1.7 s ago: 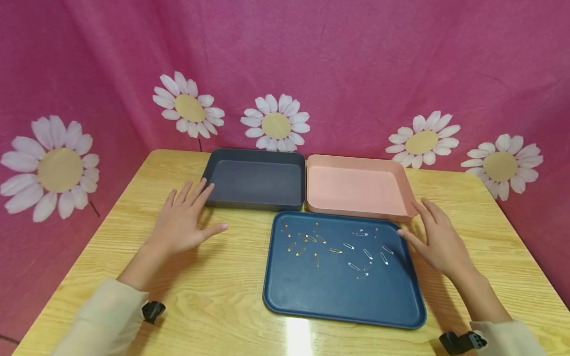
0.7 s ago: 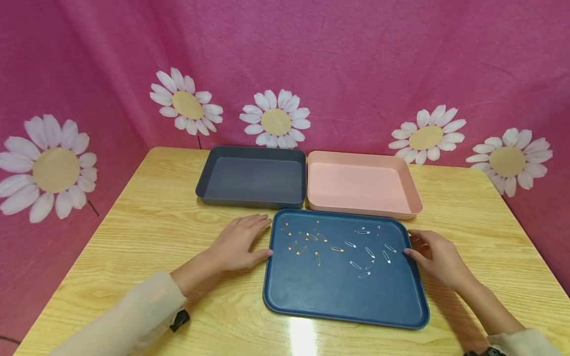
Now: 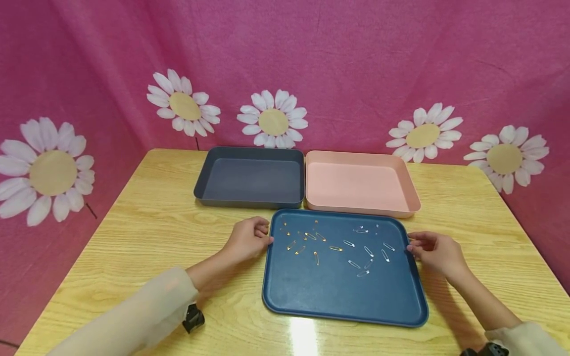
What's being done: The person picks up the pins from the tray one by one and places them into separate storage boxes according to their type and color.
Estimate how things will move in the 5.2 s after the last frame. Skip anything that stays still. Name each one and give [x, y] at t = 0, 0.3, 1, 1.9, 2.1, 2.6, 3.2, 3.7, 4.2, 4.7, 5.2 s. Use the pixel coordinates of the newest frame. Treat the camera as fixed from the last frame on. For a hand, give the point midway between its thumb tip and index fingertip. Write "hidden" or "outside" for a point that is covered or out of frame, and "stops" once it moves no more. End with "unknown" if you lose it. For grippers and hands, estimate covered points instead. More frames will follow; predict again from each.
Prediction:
blue tray: [344, 266] [344, 265] [330, 264] [310, 262] stops
silver safety pin: [389, 247] [389, 247] [389, 247] [389, 247] [389, 247] [389, 247] [389, 247] [389, 247] [354, 243] [354, 241] [345, 226]
left hand: [276, 230] [276, 233] [264, 232] [247, 233] [245, 232] [240, 225] [219, 187] [204, 165] [207, 170] [210, 174] [211, 174]
right hand: [407, 241] [408, 242] [396, 240] [379, 239] [376, 238] [373, 235] [359, 233] [358, 239] [358, 241] [358, 238] [353, 227]

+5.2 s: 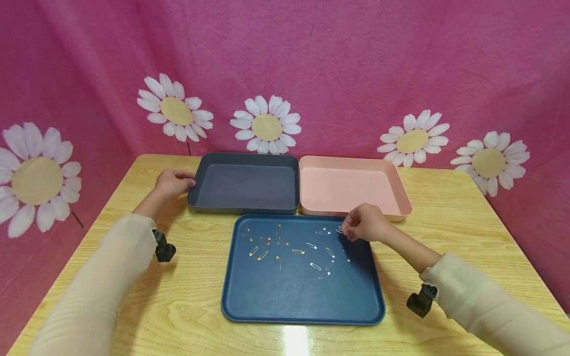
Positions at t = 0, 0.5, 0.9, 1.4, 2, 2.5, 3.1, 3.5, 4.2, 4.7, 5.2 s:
silver safety pin: [340, 230] [330, 214] [321, 200] [308, 184] [287, 165] [274, 165] [267, 182] stops
right hand: [347, 230] [337, 212] [327, 198] [313, 182] [296, 166] [281, 166] [278, 165] [297, 169] [331, 213] [344, 242] [348, 254]

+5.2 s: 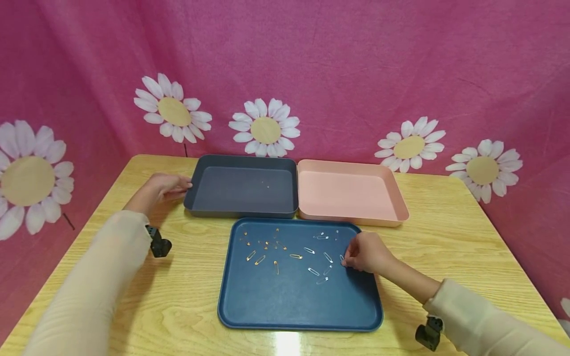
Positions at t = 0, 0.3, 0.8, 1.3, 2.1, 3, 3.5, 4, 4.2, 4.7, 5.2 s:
silver safety pin: [343, 260] [342, 261] [338, 257] [335, 251] [317, 238] [285, 188] [274, 173] [273, 173] [272, 173] [274, 178] [274, 178]
right hand: [346, 259] [347, 260] [345, 256] [342, 249] [324, 235] [294, 189] [283, 174] unknown

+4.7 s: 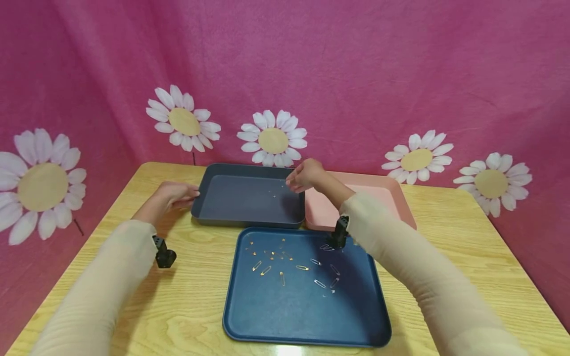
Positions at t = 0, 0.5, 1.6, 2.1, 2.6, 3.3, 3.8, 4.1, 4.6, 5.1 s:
silver safety pin: [315, 262] [315, 262] [315, 262] [313, 261] [312, 252] [306, 229] [292, 202] [284, 188] [275, 177] [268, 179]
right hand: [289, 183] [313, 219] [320, 260] [319, 260] [322, 253] [315, 230] [302, 203] [293, 191] [283, 177] [276, 179]

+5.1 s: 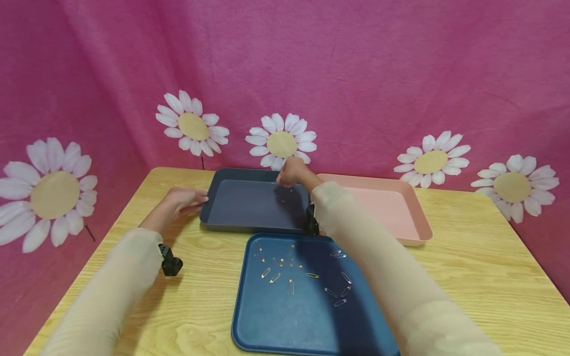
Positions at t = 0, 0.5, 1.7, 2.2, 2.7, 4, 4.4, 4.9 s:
silver safety pin: [330, 292] [330, 292] [330, 292] [330, 291] [330, 292] [317, 267] [312, 252] [303, 225]
right hand: [285, 183] [284, 183] [328, 269] [334, 286] [335, 291] [326, 265] [320, 252] [313, 225]

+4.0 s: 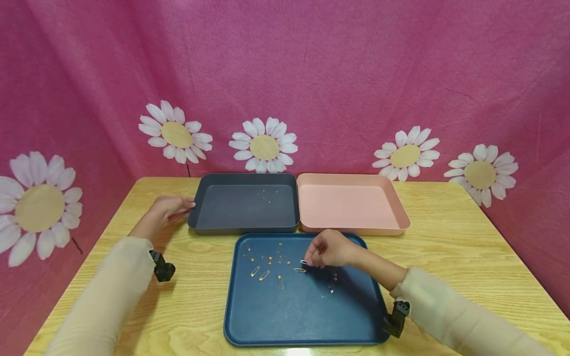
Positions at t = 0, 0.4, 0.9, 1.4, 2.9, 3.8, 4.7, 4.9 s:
silver safety pin: [303, 262] [298, 248] [288, 222] [277, 196] [271, 195] stops
right hand: [311, 259] [305, 247] [297, 222] [285, 198] [283, 188] [327, 246] [334, 268] [334, 269]

